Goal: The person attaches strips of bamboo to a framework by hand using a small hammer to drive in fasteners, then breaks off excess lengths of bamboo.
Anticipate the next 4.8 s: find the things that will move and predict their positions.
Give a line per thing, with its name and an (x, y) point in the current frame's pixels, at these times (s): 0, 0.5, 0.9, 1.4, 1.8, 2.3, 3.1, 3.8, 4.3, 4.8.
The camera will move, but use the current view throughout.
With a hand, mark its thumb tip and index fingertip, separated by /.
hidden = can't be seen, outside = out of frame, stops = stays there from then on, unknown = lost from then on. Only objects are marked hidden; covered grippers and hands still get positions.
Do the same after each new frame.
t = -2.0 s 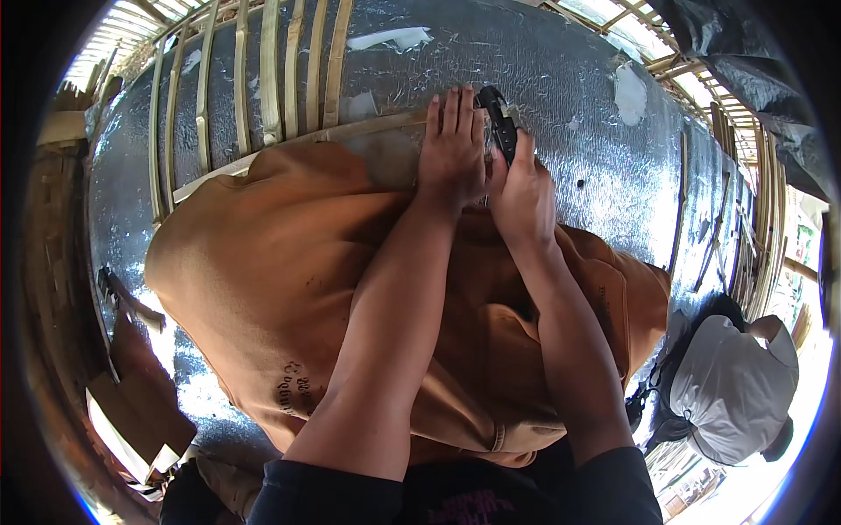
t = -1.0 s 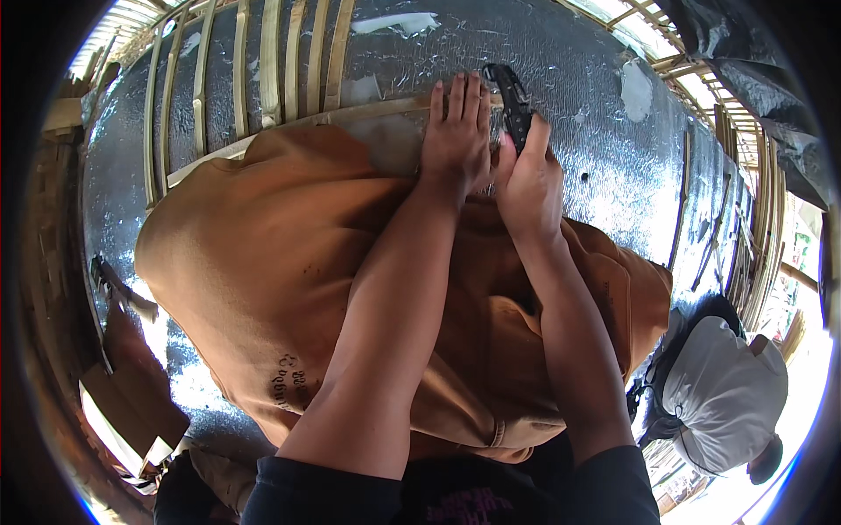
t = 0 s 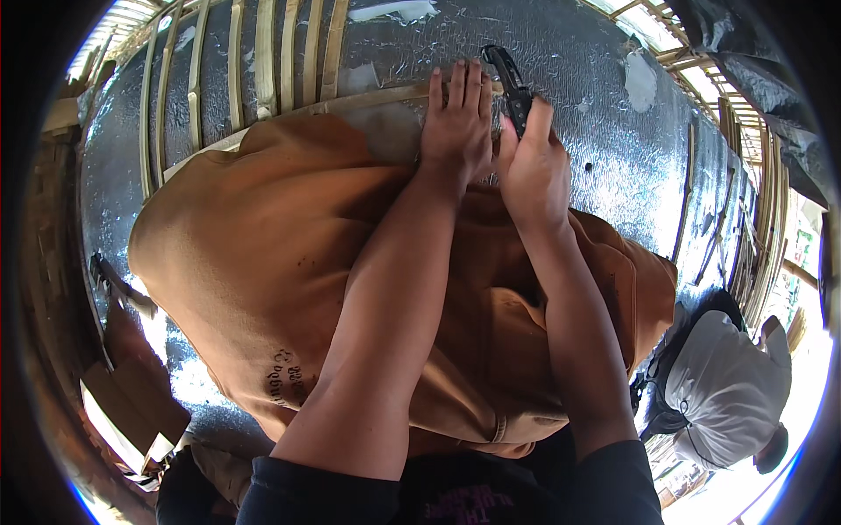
small black claw hammer: (516, 96) (520, 97) (507, 106) (514, 108) (504, 109) (505, 111) (546, 84) (536, 85) (501, 101) (506, 103)
right hand: (503, 126)/(525, 100) (507, 126)/(526, 106) (501, 128)/(526, 104) (507, 134)/(530, 118) (501, 137)/(521, 121) (502, 135)/(522, 124) (533, 96)/(537, 106) (524, 100)/(536, 101) (497, 121)/(515, 113) (504, 130)/(523, 119)

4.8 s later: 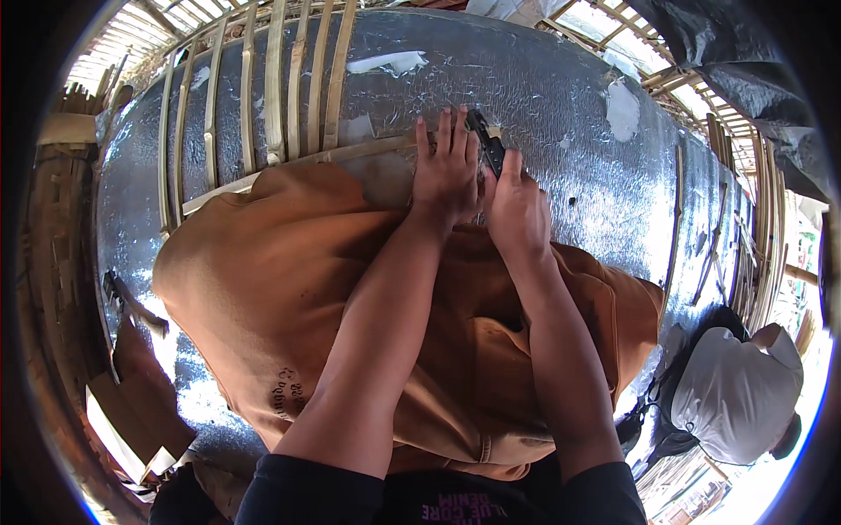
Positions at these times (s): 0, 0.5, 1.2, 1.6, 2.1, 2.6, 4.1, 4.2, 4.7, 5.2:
small black claw hammer: (490, 144) (483, 153) (509, 134) (489, 156) (497, 144) (496, 146) (489, 148) (487, 152) (497, 148) (512, 138)

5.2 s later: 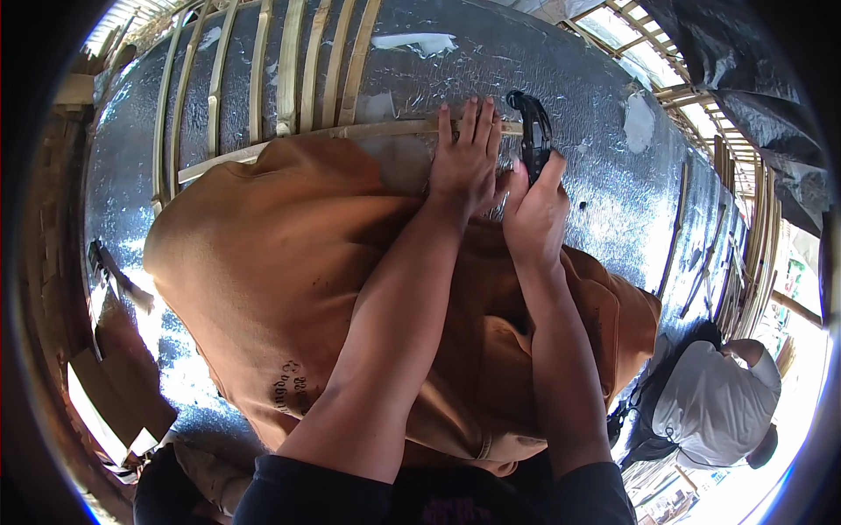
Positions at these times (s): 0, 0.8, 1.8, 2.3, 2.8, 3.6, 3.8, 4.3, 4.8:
small black claw hammer: (535, 139) (518, 145) (509, 153) (510, 152) (510, 146) (536, 140) (524, 153) (532, 150) (536, 144)

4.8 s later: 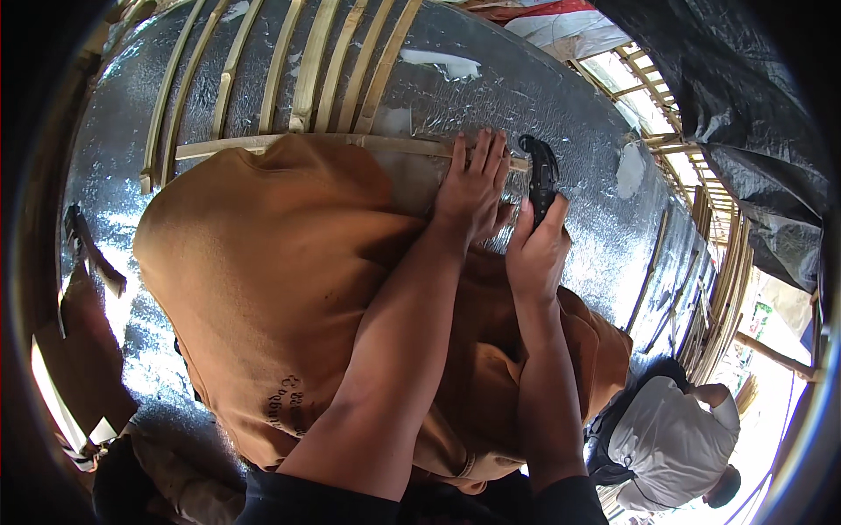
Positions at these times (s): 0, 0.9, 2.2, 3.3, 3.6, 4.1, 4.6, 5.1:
small black claw hammer: (541, 180) (561, 195) (603, 208) (554, 170) (513, 180) (524, 186) (520, 185) (526, 182)
left hand: (501, 201)/(499, 154) (505, 206)/(501, 150) (492, 195)/(493, 137) (498, 198)/(501, 141) (491, 199)/(495, 153) (504, 202)/(502, 153) stops
right hand: (521, 202)/(538, 197) (543, 208)/(556, 211) (610, 198)/(600, 202) (538, 179)/(538, 188) (510, 200)/(524, 190) (516, 206)/(532, 196) (514, 207)/(533, 196) (522, 205)/(541, 193)

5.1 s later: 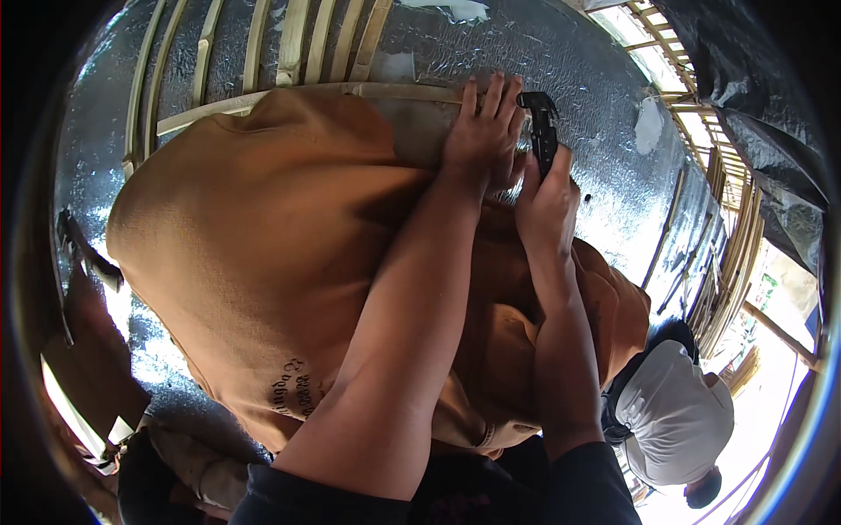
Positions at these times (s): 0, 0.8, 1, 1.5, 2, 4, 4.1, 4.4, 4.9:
small black claw hammer: (544, 134) (563, 133) (547, 136) (547, 136) (552, 134) (559, 116) (555, 113) (577, 113) (572, 111)
left hand: (521, 154)/(516, 100) (517, 152)/(516, 100) (514, 151)/(516, 98) (516, 152)/(516, 97) (516, 151)/(517, 97) (488, 144)/(504, 91) (485, 143)/(502, 92) (490, 151)/(517, 95) (485, 153)/(508, 87)
right hand: (539, 158)/(560, 146) (537, 151)/(561, 142) (531, 154)/(555, 145) (534, 153)/(553, 150) (533, 155)/(554, 148) (540, 125)/(551, 132) (536, 124)/(546, 131) (557, 117)/(557, 130) (557, 113)/(556, 128)

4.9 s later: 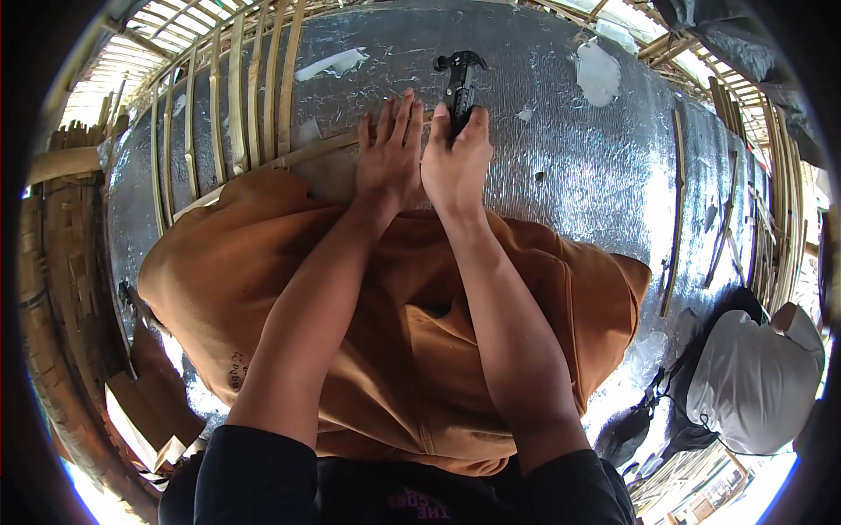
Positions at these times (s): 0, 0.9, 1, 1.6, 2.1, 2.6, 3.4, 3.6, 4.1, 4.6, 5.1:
small black claw hammer: (459, 96) (452, 100) (452, 99) (456, 101) (455, 100) (439, 128) (453, 126) (450, 123) (452, 121) (450, 133) (437, 138)
left hand: (430, 169)/(419, 102) (426, 167)/(420, 106) (427, 164)/(419, 104) (430, 161)/(418, 101) (434, 162)/(420, 104) (442, 162)/(428, 115) (452, 161)/(430, 114) (443, 154)/(430, 113) (445, 153)/(428, 109) (450, 164)/(432, 113) (442, 160)/(429, 119)
right hand: (440, 106)/(454, 119) (433, 113)/(450, 120) (433, 114)/(449, 121) (437, 113)/(454, 121) (438, 114)/(459, 116) (437, 154)/(452, 140) (444, 161)/(460, 141) (443, 151)/(461, 129) (444, 154)/(462, 134) (444, 160)/(465, 140) (442, 158)/(458, 140)

